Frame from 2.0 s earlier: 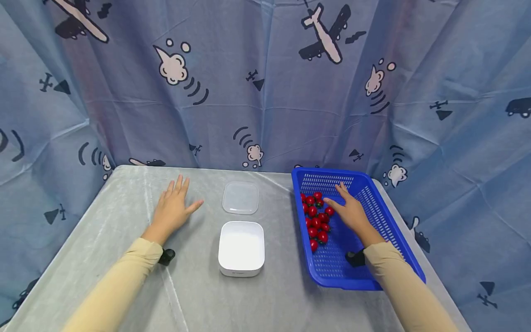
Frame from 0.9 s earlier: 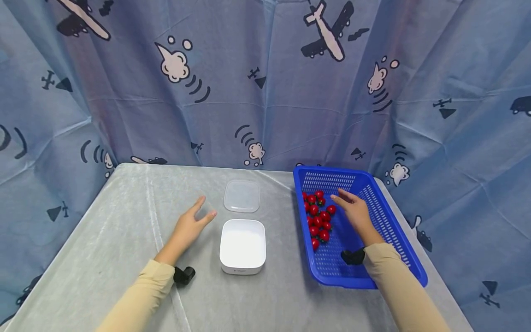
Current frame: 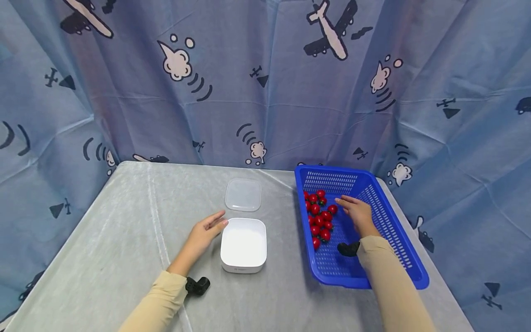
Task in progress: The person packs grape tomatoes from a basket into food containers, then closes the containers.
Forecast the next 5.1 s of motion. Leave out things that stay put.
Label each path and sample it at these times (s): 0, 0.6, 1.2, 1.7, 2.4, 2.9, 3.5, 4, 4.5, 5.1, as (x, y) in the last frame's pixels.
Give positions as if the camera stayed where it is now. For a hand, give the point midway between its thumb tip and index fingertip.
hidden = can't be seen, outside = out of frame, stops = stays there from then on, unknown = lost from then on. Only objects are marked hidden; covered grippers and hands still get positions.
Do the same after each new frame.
red grape tomato: (333, 209) (333, 209) (332, 209) (333, 204) (326, 200) (318, 205) (290, 214) (270, 214) (246, 223) (236, 231)
right hand: (348, 197) (346, 200) (342, 204) (342, 199) (336, 194) (327, 200) (300, 209) (280, 210) (256, 218) (242, 227)

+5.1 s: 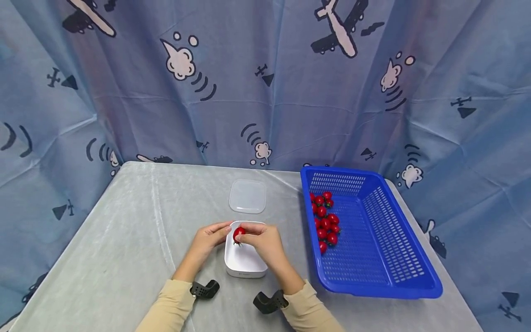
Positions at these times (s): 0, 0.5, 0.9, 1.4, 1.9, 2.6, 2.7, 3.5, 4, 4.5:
red grape tomato: (240, 234) (238, 235) (235, 238) (235, 240) stops
right hand: (247, 230) (245, 232) (242, 236) (241, 238) (240, 238) (242, 238) (243, 237) (298, 190) (336, 182) (342, 182)

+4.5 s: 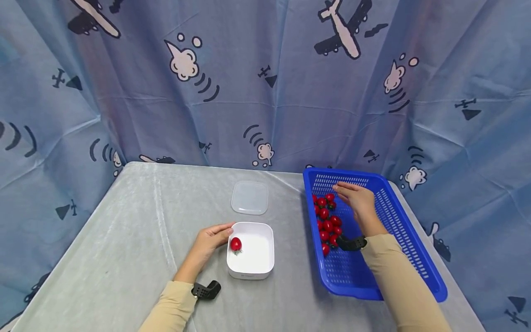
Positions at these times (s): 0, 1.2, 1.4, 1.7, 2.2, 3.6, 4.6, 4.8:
red grape tomato: (331, 205) (331, 205) (331, 205) (331, 204) (334, 197) (303, 192) (284, 203) (282, 207)
right hand: (345, 184) (343, 202) (341, 202) (339, 202) (344, 193) (312, 189) (296, 201) (294, 205)

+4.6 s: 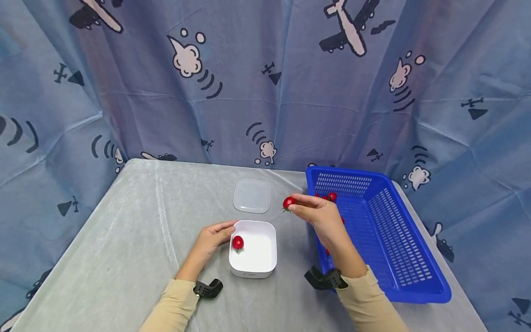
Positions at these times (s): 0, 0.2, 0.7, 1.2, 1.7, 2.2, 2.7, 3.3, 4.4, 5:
red grape tomato: (289, 203) (286, 206) (272, 211) (254, 225) (247, 228) (244, 230) (242, 231) (240, 232) stops
right hand: (299, 201) (297, 204) (284, 207) (265, 222) (257, 225) (253, 228) (250, 229) (249, 231) (276, 198) (337, 166)

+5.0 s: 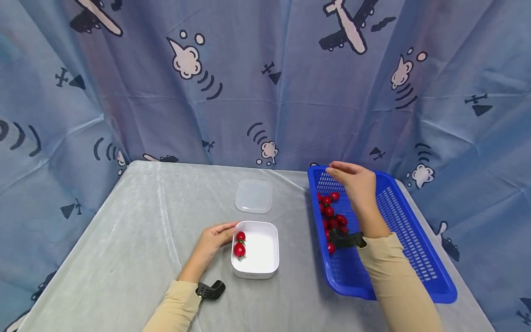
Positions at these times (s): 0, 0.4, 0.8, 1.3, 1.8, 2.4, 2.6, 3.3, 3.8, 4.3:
red grape tomato: (334, 196) (334, 196) (334, 196) (334, 196) (334, 196) (335, 196) (334, 196) (336, 189) (332, 174) (314, 178)
right hand: (338, 165) (344, 174) (347, 179) (351, 187) (348, 191) (344, 194) (343, 195) (345, 187) (343, 172) (326, 175)

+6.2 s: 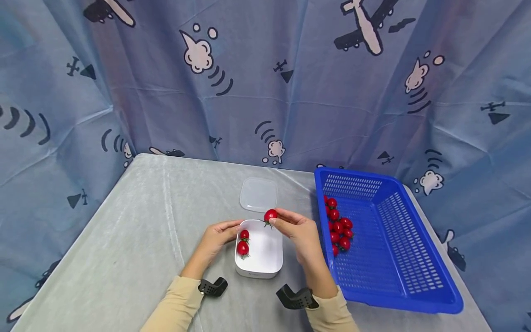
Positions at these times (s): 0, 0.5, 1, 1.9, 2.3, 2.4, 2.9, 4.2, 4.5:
red grape tomato: (270, 217) (259, 227) (255, 232) (253, 234) (253, 236) stops
right hand: (282, 213) (269, 224) (263, 231) (260, 235) (259, 236) (259, 238) (261, 236) (340, 181) (342, 184)

